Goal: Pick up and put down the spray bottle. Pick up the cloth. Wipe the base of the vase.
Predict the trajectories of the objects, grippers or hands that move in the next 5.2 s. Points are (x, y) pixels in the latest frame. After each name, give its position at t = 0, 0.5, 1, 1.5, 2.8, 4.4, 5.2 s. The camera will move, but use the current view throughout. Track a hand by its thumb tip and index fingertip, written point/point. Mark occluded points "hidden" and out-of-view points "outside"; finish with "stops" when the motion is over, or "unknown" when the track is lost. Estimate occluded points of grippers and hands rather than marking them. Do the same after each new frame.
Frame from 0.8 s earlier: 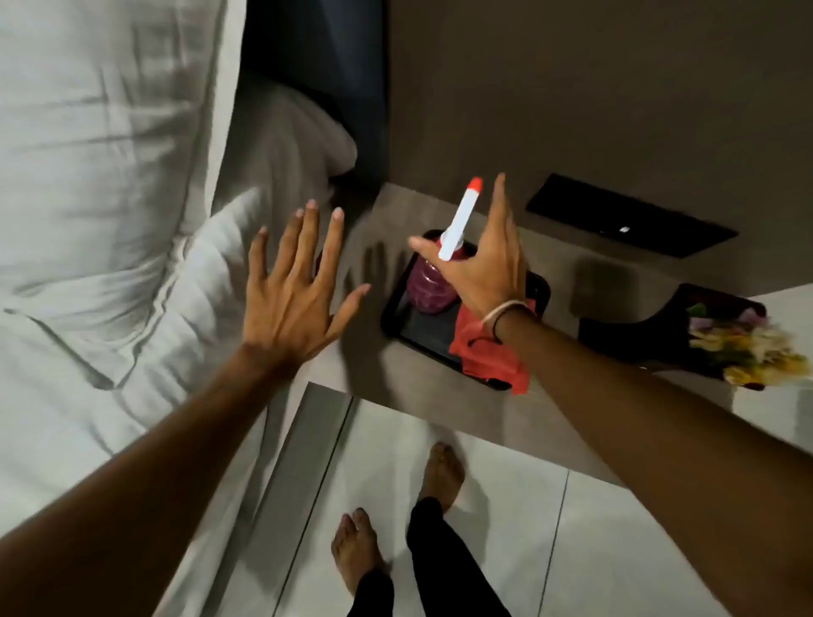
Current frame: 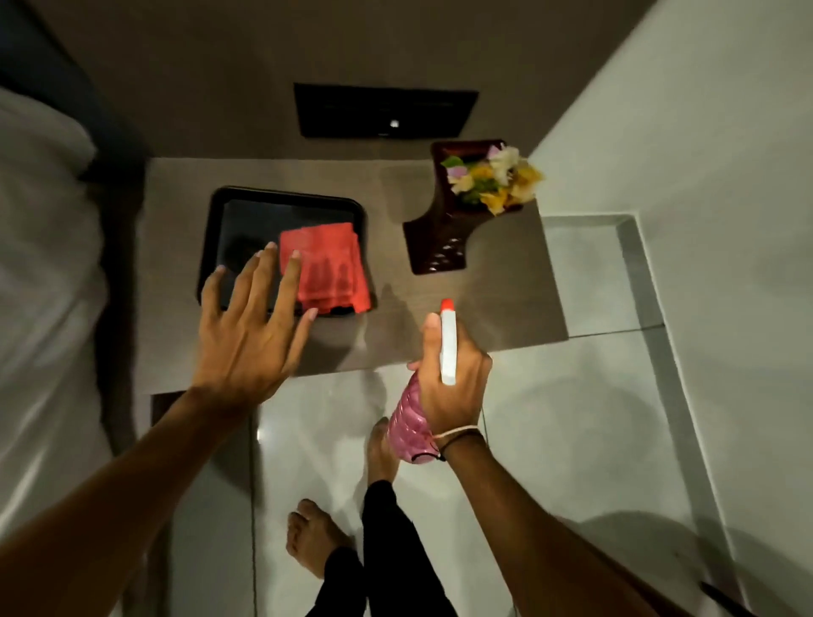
pink spray bottle: (423, 401) (431, 426) (229, 262) (170, 223) (310, 202) stops
red cloth: (324, 267) (324, 267) (324, 267) (324, 267) (342, 276) (479, 365) (459, 208)
dark vase with flowers: (464, 204) (464, 204) (464, 204) (464, 204) (464, 204) (464, 204) (464, 164)
left hand: (307, 306)/(279, 254) (301, 333)/(271, 280) (155, 308)/(95, 246) (157, 306)/(99, 259) (328, 296)/(300, 277) (504, 234)/(485, 118) (505, 152)/(482, 96)
right hand: (436, 316)/(427, 337) (438, 339)/(431, 356) (217, 169)/(245, 188) (133, 155)/(176, 143) (358, 281)/(364, 271) (472, 365)/(476, 356) (446, 217)/(471, 192)

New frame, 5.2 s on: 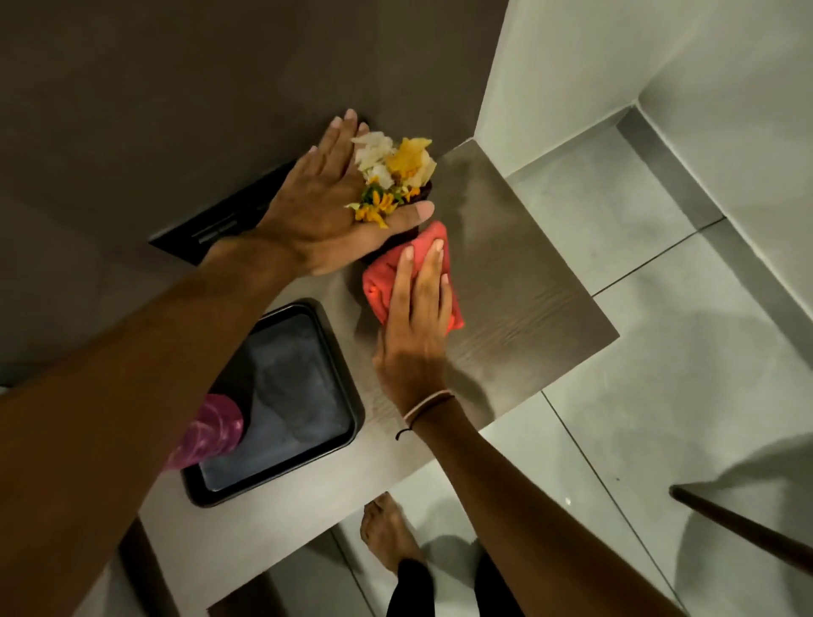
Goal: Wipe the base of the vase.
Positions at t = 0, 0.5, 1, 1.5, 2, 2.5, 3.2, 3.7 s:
red cloth: (409, 280) (443, 318) (473, 352) (422, 341) (408, 389) (434, 273) (444, 413) (393, 435)
dark vase with flowers: (391, 219) (396, 235) (401, 253) (400, 246) (399, 250) (397, 249) (417, 270) (284, 297)

